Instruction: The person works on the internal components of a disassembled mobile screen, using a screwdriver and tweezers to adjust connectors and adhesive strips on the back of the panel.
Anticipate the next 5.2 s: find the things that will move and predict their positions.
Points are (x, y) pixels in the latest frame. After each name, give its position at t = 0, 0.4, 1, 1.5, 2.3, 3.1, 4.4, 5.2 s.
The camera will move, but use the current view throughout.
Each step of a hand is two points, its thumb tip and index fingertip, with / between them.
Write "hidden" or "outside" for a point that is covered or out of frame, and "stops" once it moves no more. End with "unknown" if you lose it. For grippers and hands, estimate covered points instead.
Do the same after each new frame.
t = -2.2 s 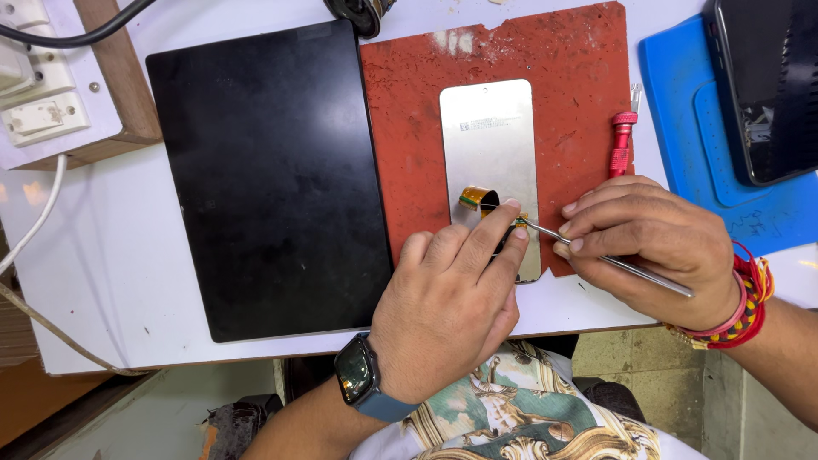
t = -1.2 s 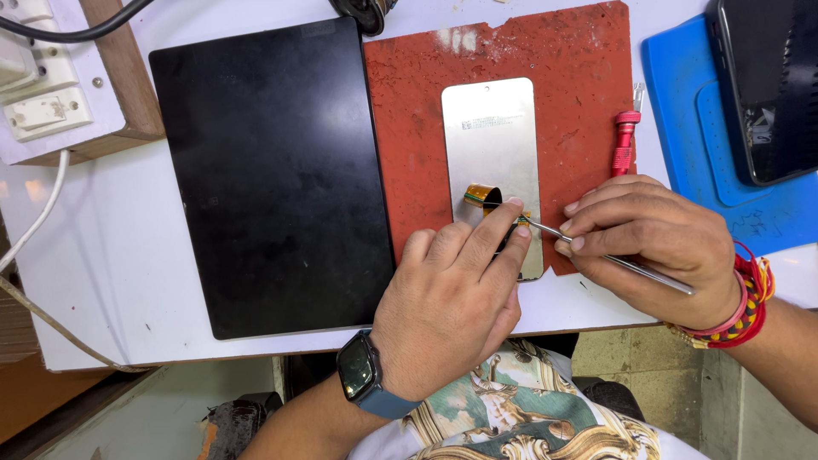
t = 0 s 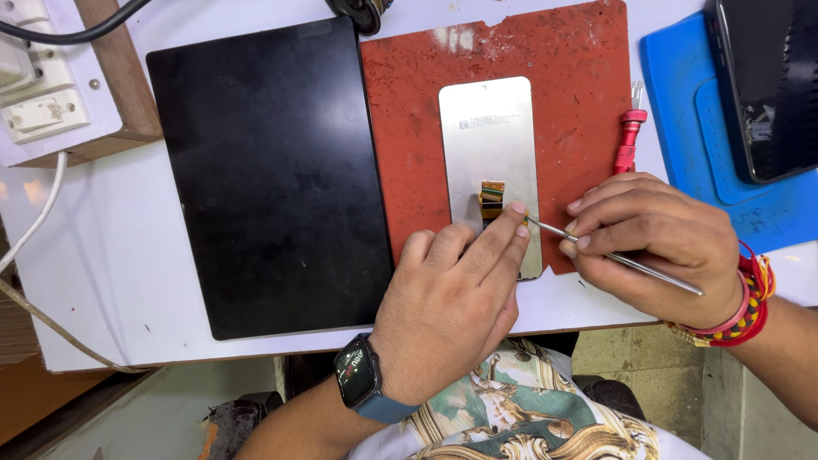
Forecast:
metal tweezers: (613, 256) (632, 255) (613, 247) (611, 247) (672, 243) (761, 251) (588, 268) (588, 266)
red precision screwdriver: (622, 166) (623, 168) (637, 166) stops
left hand: (507, 293)/(521, 233) (510, 291)/(520, 235) (518, 287)/(517, 223) (520, 288)/(520, 220) (528, 291)/(520, 230) (498, 288)/(501, 241) (500, 286)/(498, 233) (500, 287)/(499, 233)
right hand: (571, 255)/(590, 245) (579, 244)/(605, 239) (572, 246)/(588, 236) (571, 245)/(585, 235) (612, 221)/(639, 214) (689, 228)/(737, 224) (552, 258)/(577, 259) (552, 257)/(579, 261)

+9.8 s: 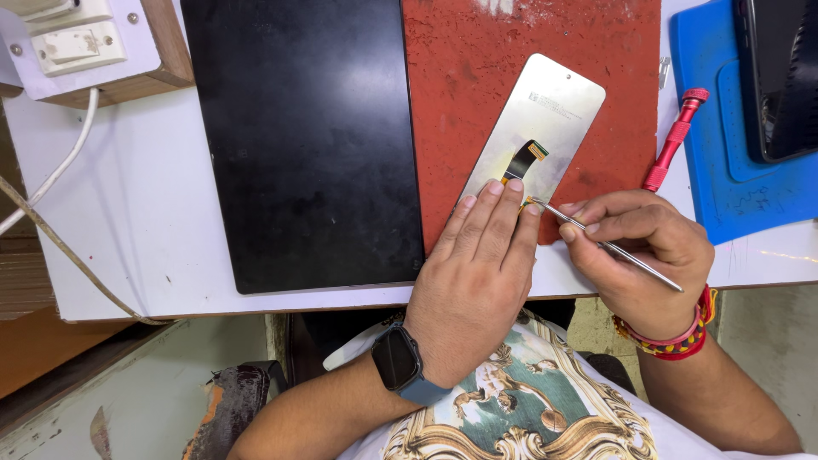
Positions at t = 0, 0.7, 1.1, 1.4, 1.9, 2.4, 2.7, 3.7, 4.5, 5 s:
metal tweezers: (606, 244) (601, 246) (605, 248) (603, 247) (600, 243) (604, 248) (602, 248) (582, 271) (592, 265) (589, 264)
right hand: (570, 233)/(597, 236) (566, 237)/(590, 238) (566, 237)/(591, 238) (563, 238)/(586, 238) (566, 235)/(589, 234) (566, 237)/(590, 236) (564, 238)/(588, 238) (544, 258)/(569, 257) (556, 247)/(582, 254) (555, 247)/(582, 255)

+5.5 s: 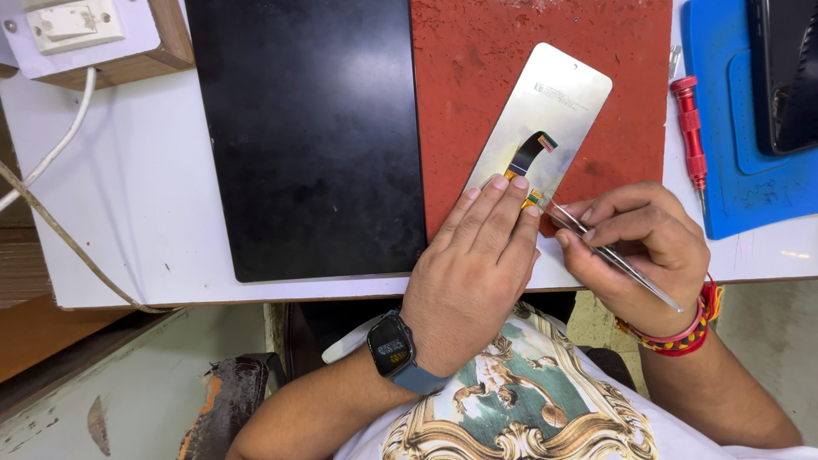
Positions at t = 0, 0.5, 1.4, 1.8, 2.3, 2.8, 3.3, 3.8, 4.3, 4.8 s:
metal tweezers: (611, 256) (606, 254) (593, 263) (617, 252) (602, 254) (596, 259) (593, 258) (594, 254) (582, 255) (646, 267)
left hand: (532, 252)/(531, 204) (531, 252)/(530, 204) (523, 252)/(530, 205) (533, 255)/(530, 204) (533, 257)/(531, 207) (533, 257)/(530, 206) (534, 256)/(534, 207) (533, 259)/(527, 231) (509, 269)/(513, 237) (512, 264)/(517, 232)
right hand: (564, 237)/(592, 239) (556, 241)/(589, 241) (550, 242)/(579, 248) (564, 233)/(593, 239) (554, 238)/(585, 239) (552, 240)/(578, 244) (573, 207)/(569, 184) (543, 241)/(545, 224) (547, 249)/(535, 237) (620, 239)/(632, 230)

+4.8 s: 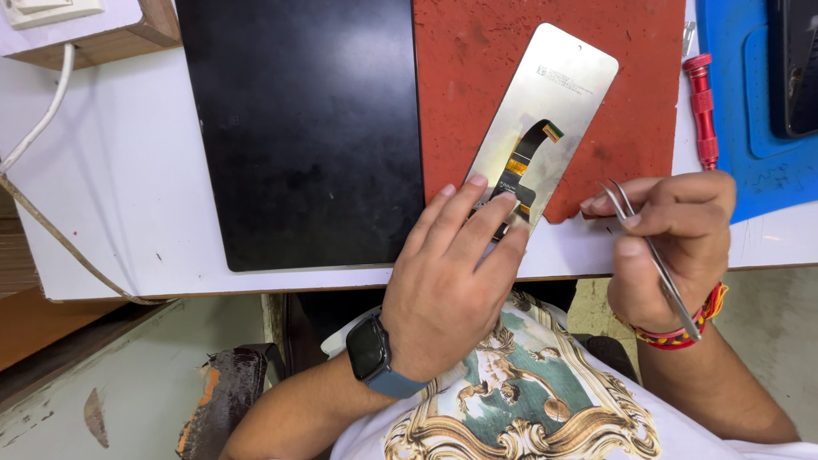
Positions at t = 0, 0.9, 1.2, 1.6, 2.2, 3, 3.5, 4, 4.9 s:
metal tweezers: (653, 259) (603, 247) (601, 249) (588, 258) (615, 246) (607, 252) (592, 263) (584, 271) (591, 266)
left hand: (514, 257)/(519, 224) (514, 243)/(531, 195) stops
right hand: (626, 231)/(639, 221) (564, 231)/(592, 236) (561, 233)/(591, 238) (550, 238)/(578, 241) (576, 229)/(607, 235) (569, 236)/(603, 242) (552, 240)/(583, 248) (543, 240)/(567, 252) (552, 247)/(582, 255)

